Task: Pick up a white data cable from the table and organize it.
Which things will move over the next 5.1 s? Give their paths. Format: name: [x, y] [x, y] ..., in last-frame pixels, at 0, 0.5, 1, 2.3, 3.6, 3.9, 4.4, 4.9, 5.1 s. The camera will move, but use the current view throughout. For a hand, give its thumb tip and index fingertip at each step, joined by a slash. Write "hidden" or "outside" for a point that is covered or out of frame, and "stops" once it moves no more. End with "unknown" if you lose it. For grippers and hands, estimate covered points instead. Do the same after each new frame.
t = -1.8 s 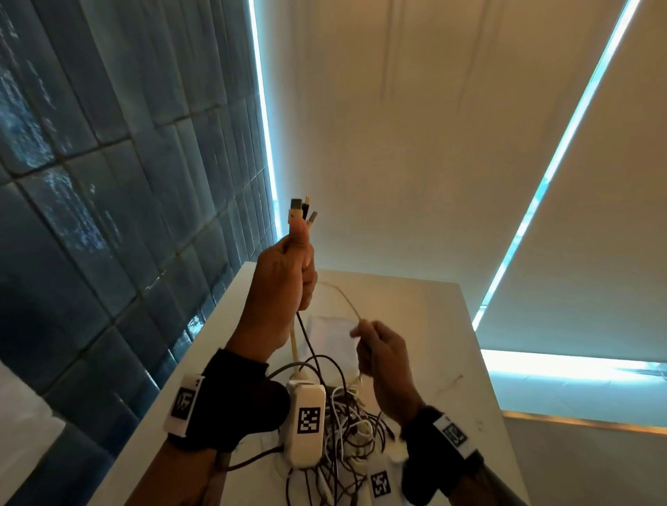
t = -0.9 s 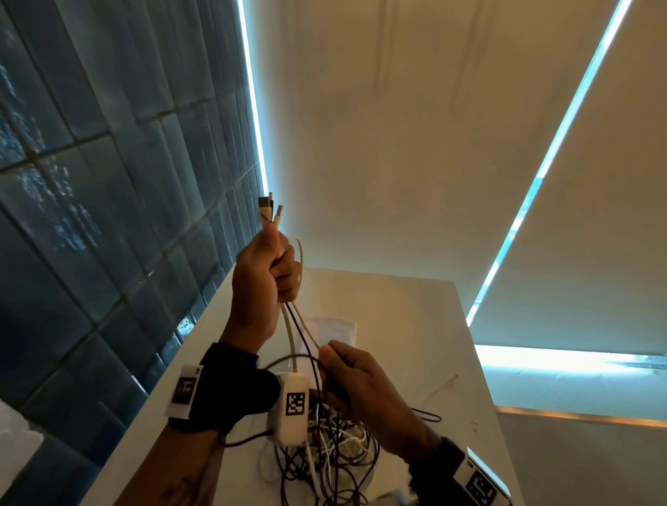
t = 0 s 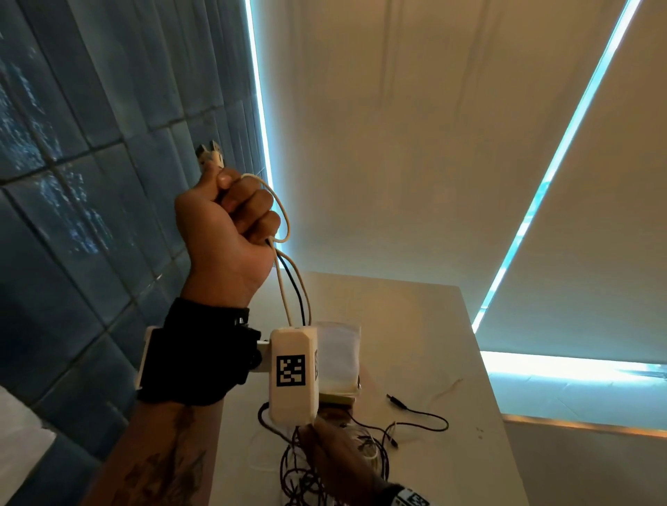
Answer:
bunch of white and black data cables: [304, 459] [320, 446] [340, 411] [338, 423] [337, 438] [344, 410] [341, 404] [343, 448] [345, 456]
left hand: [219, 164]/[225, 187] [211, 186]/[213, 210] [299, 259]/[315, 280] [228, 225]/[236, 256] [256, 208]/[260, 245] [271, 247]/[277, 277] [293, 264]/[302, 288] [270, 243]/[273, 274] [262, 237]/[264, 270]

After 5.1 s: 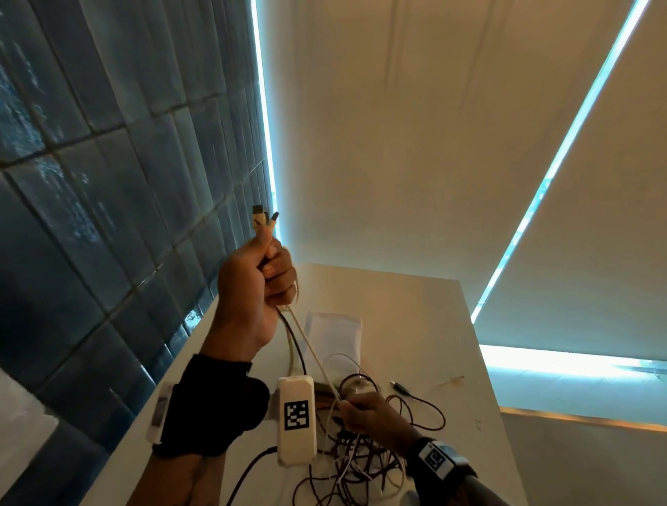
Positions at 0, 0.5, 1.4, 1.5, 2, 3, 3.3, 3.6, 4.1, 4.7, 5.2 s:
bunch of white and black data cables: [349, 443] [355, 403] [345, 446] [342, 446] [368, 420] [357, 442] [360, 448] [360, 450] [358, 401] [361, 438] [360, 454]
left hand: [269, 225]/[271, 259] [304, 285]/[317, 308] [255, 248]/[257, 280] [241, 237]/[244, 271] [280, 272]/[280, 298] [296, 268]/[293, 297] [279, 249]/[277, 281] [267, 247]/[262, 280] [327, 317]/[339, 333] [290, 288]/[290, 316] [265, 296]/[259, 326]
right hand: [338, 400]/[347, 423] [356, 328]/[350, 346] [341, 384]/[346, 410] [342, 386]/[349, 409] [371, 353]/[367, 365] [349, 385]/[346, 409] [353, 398]/[356, 427] [357, 409]/[362, 433] [363, 345]/[360, 349] [346, 382]/[345, 403] [350, 404]/[356, 431]

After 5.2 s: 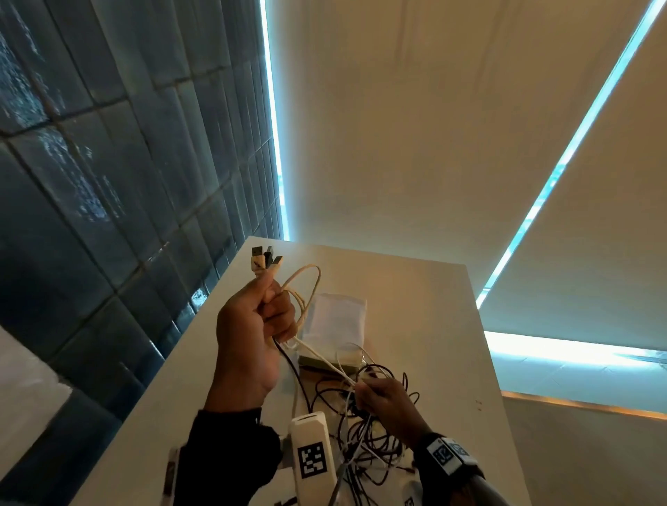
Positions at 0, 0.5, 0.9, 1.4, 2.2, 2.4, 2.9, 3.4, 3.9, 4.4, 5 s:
bunch of white and black data cables: [363, 428] [374, 429] [356, 393] [360, 418] [355, 430] [359, 417] [347, 403] [340, 409] [339, 415] [343, 430] [359, 419]
left hand: [270, 272]/[264, 301] [229, 256]/[228, 291] [314, 307]/[331, 321] [299, 280]/[300, 305] [259, 262]/[254, 292] [288, 287]/[285, 308] [323, 300]/[337, 314] [301, 288]/[298, 315] [308, 302]/[306, 330] [260, 270]/[259, 297] [314, 280]/[313, 307]
right hand: [353, 381]/[359, 407] [371, 380]/[374, 398] [361, 340]/[359, 348] [352, 369]/[346, 386] [353, 384]/[354, 405] [360, 360]/[359, 374] [341, 370]/[343, 378] [339, 369]/[347, 392] [338, 373]/[340, 399] [359, 438]/[360, 421] [362, 346]/[355, 351]

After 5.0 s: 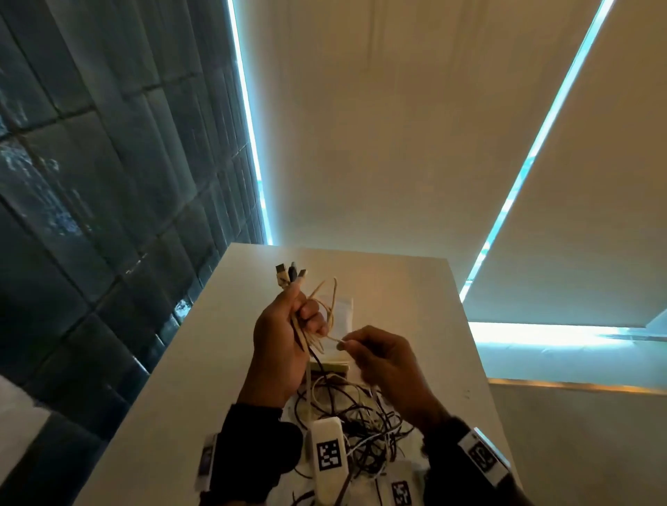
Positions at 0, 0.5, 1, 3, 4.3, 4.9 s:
bunch of white and black data cables: [349, 415] [346, 425] [364, 413] hidden [343, 415] [310, 402]
left hand: [297, 281]/[297, 308] [191, 271]/[197, 296] [286, 257]/[280, 288] unknown

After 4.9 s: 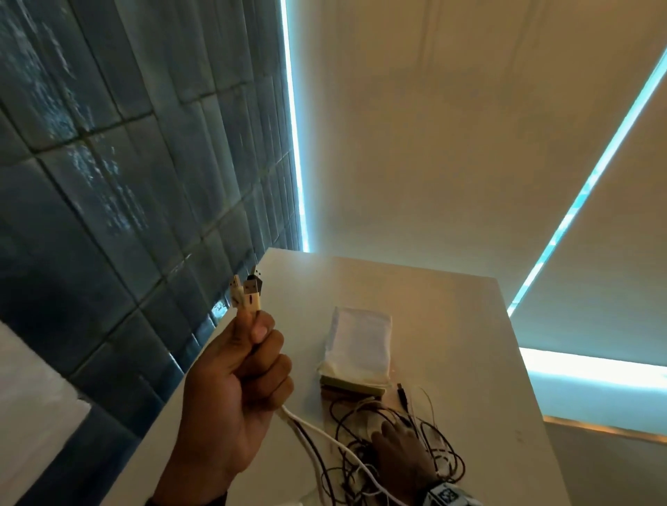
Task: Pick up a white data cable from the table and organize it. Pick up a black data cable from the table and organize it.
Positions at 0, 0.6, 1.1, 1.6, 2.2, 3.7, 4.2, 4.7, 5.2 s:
bunch of white and black data cables: [354, 443] [359, 466] [371, 463] [375, 442] [374, 441] [384, 435] [383, 447] [372, 458] [387, 463]
black data cable: hidden hidden [350, 394] [343, 335] [343, 332] [362, 344] [352, 386] [343, 393] [329, 428]
left hand: [250, 308]/[261, 337] [232, 320]/[248, 353] [259, 320]/[277, 350] [362, 338]/[368, 333] [328, 291]/[344, 321] [344, 311]/[364, 339] [330, 307]/[341, 344] [305, 312]/[320, 346] [315, 335]/[325, 366]
right hand: [371, 493]/[383, 471] [382, 432]/[386, 442] [365, 386]/[357, 392] [367, 337]/[364, 347] [364, 345]/[361, 370] [377, 366]/[371, 368] [367, 388]/[375, 416] [362, 438]/[383, 416] [395, 430]/[391, 426]

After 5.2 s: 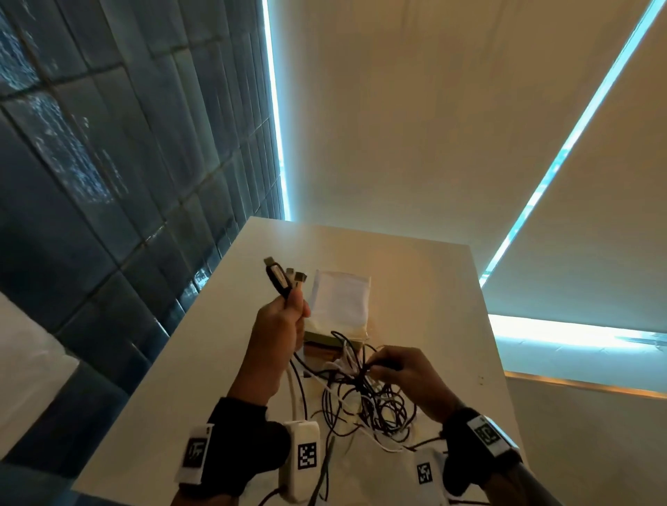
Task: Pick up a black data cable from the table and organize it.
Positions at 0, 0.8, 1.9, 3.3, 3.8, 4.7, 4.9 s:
bunch of white and black data cables: [363, 396] [361, 369] [355, 356] [378, 377] [363, 386] [379, 398] [378, 399]
black data cable: [311, 370] [335, 348] [348, 316] [355, 336] [350, 339] [308, 331] [310, 330]
left hand: [297, 286]/[306, 314] [341, 321]/[347, 330] [326, 305]/[327, 320] [368, 347]/[356, 347] [369, 357]/[359, 347] [256, 242]/[255, 263] [252, 242]/[249, 261]
right hand: [371, 373]/[367, 370] [377, 318]/[383, 314] [372, 319]/[373, 322] [368, 322]/[369, 315] [357, 323]/[356, 315] [371, 372]/[372, 378] [373, 362]/[377, 374]

